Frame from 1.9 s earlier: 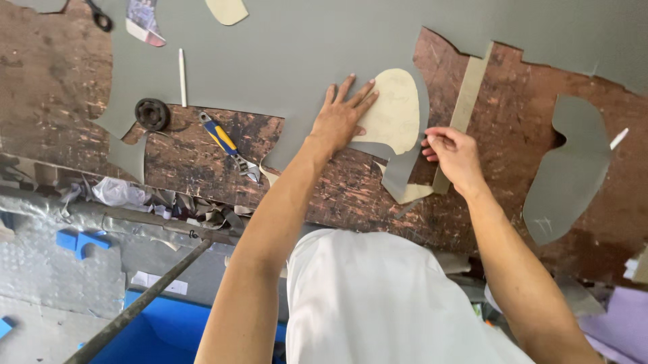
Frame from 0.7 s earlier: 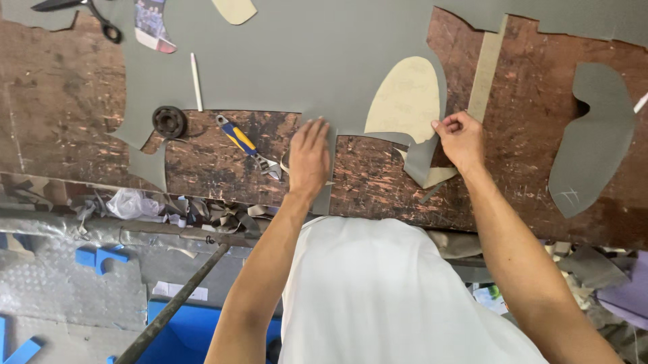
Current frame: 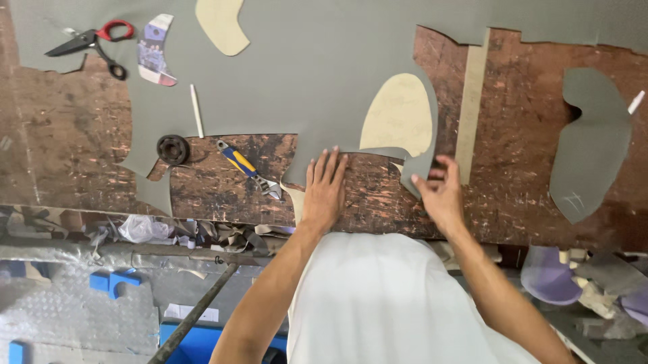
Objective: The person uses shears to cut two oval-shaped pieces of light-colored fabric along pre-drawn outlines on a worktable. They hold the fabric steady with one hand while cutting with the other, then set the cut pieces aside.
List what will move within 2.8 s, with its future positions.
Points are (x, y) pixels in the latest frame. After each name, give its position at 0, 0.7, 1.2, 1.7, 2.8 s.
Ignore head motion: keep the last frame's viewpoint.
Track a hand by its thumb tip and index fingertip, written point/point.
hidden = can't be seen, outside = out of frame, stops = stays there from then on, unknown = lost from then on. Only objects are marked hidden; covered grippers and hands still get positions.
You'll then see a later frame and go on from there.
grey fabric offcut strip: (416, 174) (406, 194) stops
left hand: (342, 181)/(343, 154) (350, 183)/(350, 159) (363, 172)/(367, 145) (321, 178)/(315, 153) (188, 151)/(148, 133)
right hand: (416, 179)/(438, 158) (427, 139)/(442, 151) (420, 146)/(438, 155) (428, 143)/(436, 151) (386, 164)/(388, 162)

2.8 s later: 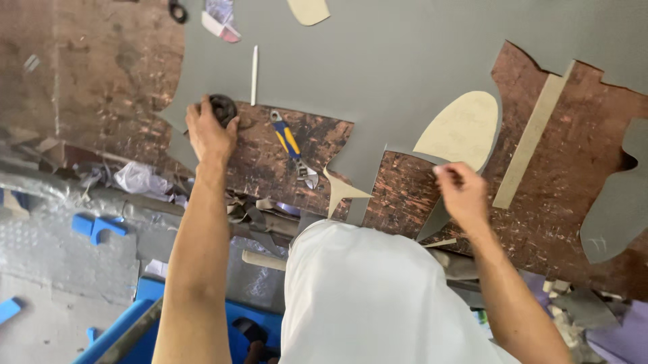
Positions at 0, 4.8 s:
round metal bearing: (219, 110) (468, 131)
left hand: (240, 116)/(204, 88) (393, 202)/(369, 186)

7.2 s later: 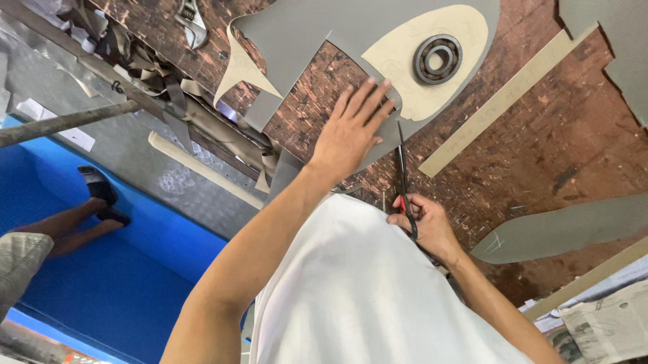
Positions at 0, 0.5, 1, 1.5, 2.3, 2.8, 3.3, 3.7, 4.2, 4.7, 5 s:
red and black shears: (403, 177) (388, 172) (387, 166) (396, 162) (422, 145) (430, 131) (423, 116) (420, 107) (416, 98) (433, 84) (434, 80)
grey fabric offcut strip: (383, 144) (383, 145) (380, 146) (382, 146) (389, 135) (393, 129) (385, 135) (383, 136) (383, 136) (380, 144) (375, 150)
left hand: (379, 144)/(395, 101) (379, 133)/(393, 108) (385, 133)/(402, 101) (385, 132)/(400, 92) (384, 130)/(389, 76) (385, 129)/(382, 64) (392, 96)/(370, 50) (393, 102)/(355, 45) (393, 106)/(342, 36) (396, 104)/(341, 36) (397, 106)/(327, 48)
right hand: (387, 220)/(394, 208) (365, 207)/(371, 198) (362, 204)/(369, 197) (378, 203)/(382, 194) (427, 195)/(424, 182) (443, 178)/(438, 164) (441, 164)/(439, 151) (440, 156)/(439, 143) (437, 144)/(434, 132) (449, 124)/(442, 113) (446, 122)/(443, 110)

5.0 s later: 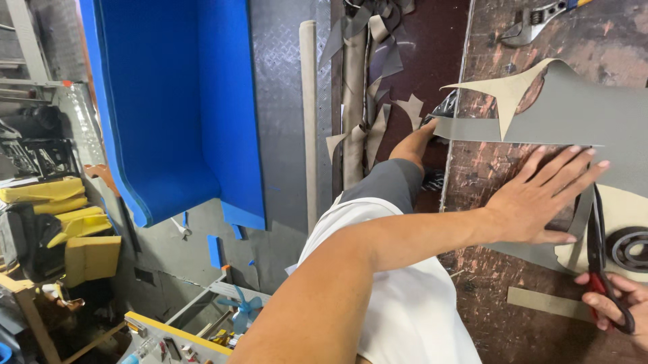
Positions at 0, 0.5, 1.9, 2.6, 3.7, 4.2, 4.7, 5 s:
red and black shears: (596, 248) (616, 253) (543, 268) (497, 225) (573, 213) (576, 216) (583, 220) (556, 214)
cream oval template: (622, 231) (622, 231) (622, 231) (633, 241) (616, 244) (613, 241) stops
grey fabric offcut strip: (532, 254) (540, 243) (495, 256) hidden hidden hidden hidden hidden
left hand: (577, 243)/(607, 160) (528, 245)/(562, 186) (461, 272)/(471, 267) (608, 272)/(624, 281) (587, 267)/(616, 280) (585, 265)/(612, 277) (582, 265)/(614, 277) (579, 261)/(610, 275)
right hand: (567, 282)/(571, 271) (577, 300)/(571, 266) (520, 307)/(531, 294) (470, 205)/(473, 201) (596, 174)/(584, 169) (600, 174)/(589, 170) (610, 179)/(597, 174) (576, 172)/(562, 168)

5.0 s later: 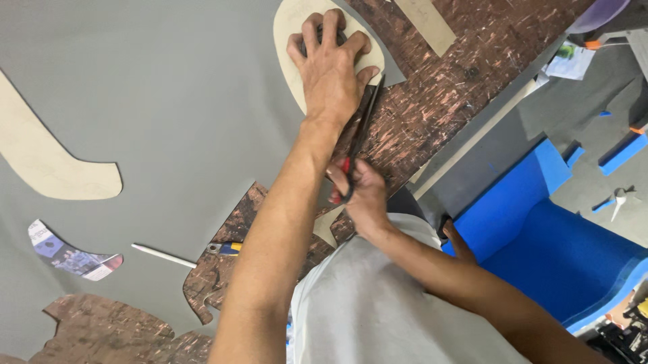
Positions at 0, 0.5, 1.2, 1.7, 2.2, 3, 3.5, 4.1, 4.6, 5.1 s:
red and black shears: (360, 131) (387, 134) (353, 121) (370, 131) (377, 135) (393, 126) (404, 116) (413, 98) (412, 84) (409, 72)
left hand: (375, 74)/(365, 48) (375, 73)/(366, 49) (376, 74)/(368, 46) (376, 74)/(366, 47) (377, 73)/(367, 49) (378, 74)/(367, 50) (378, 75)/(368, 51) (376, 76)/(350, 22) (373, 77)/(323, 15) (374, 76)/(330, 38)
right hand: (331, 166)/(333, 167) (371, 180)/(377, 175) (316, 154)/(314, 137) (342, 164)/(347, 166) (354, 171)/(362, 171) (381, 171)/(389, 166) (399, 163)/(407, 156) (414, 150)/(422, 137) (416, 137)/(424, 122) (417, 123)/(426, 106)

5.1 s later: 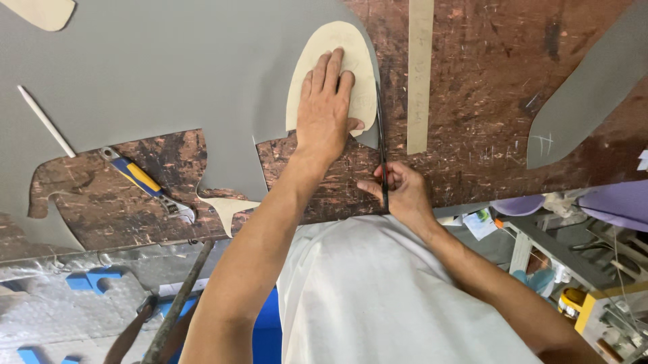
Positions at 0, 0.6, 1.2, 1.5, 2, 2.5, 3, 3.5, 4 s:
red and black shears: (383, 147) (386, 129) (388, 121) (390, 110) (396, 91) (411, 71) (422, 40) (428, 22) (434, 32)
left hand: (358, 129)/(349, 75) (358, 129)/(347, 76) (358, 129)/(347, 55) (358, 130)/(346, 55) (359, 127)/(345, 54) (359, 127)/(345, 52) (362, 128)/(344, 53) stops
right hand: (361, 186)/(376, 179) (368, 172)/(382, 163) (371, 160)/(384, 151) (377, 156)/(391, 145) (391, 142)/(402, 128) (421, 120)/(428, 104) (451, 80)/(450, 62) (468, 59)/(464, 37) (478, 73)/(477, 52)

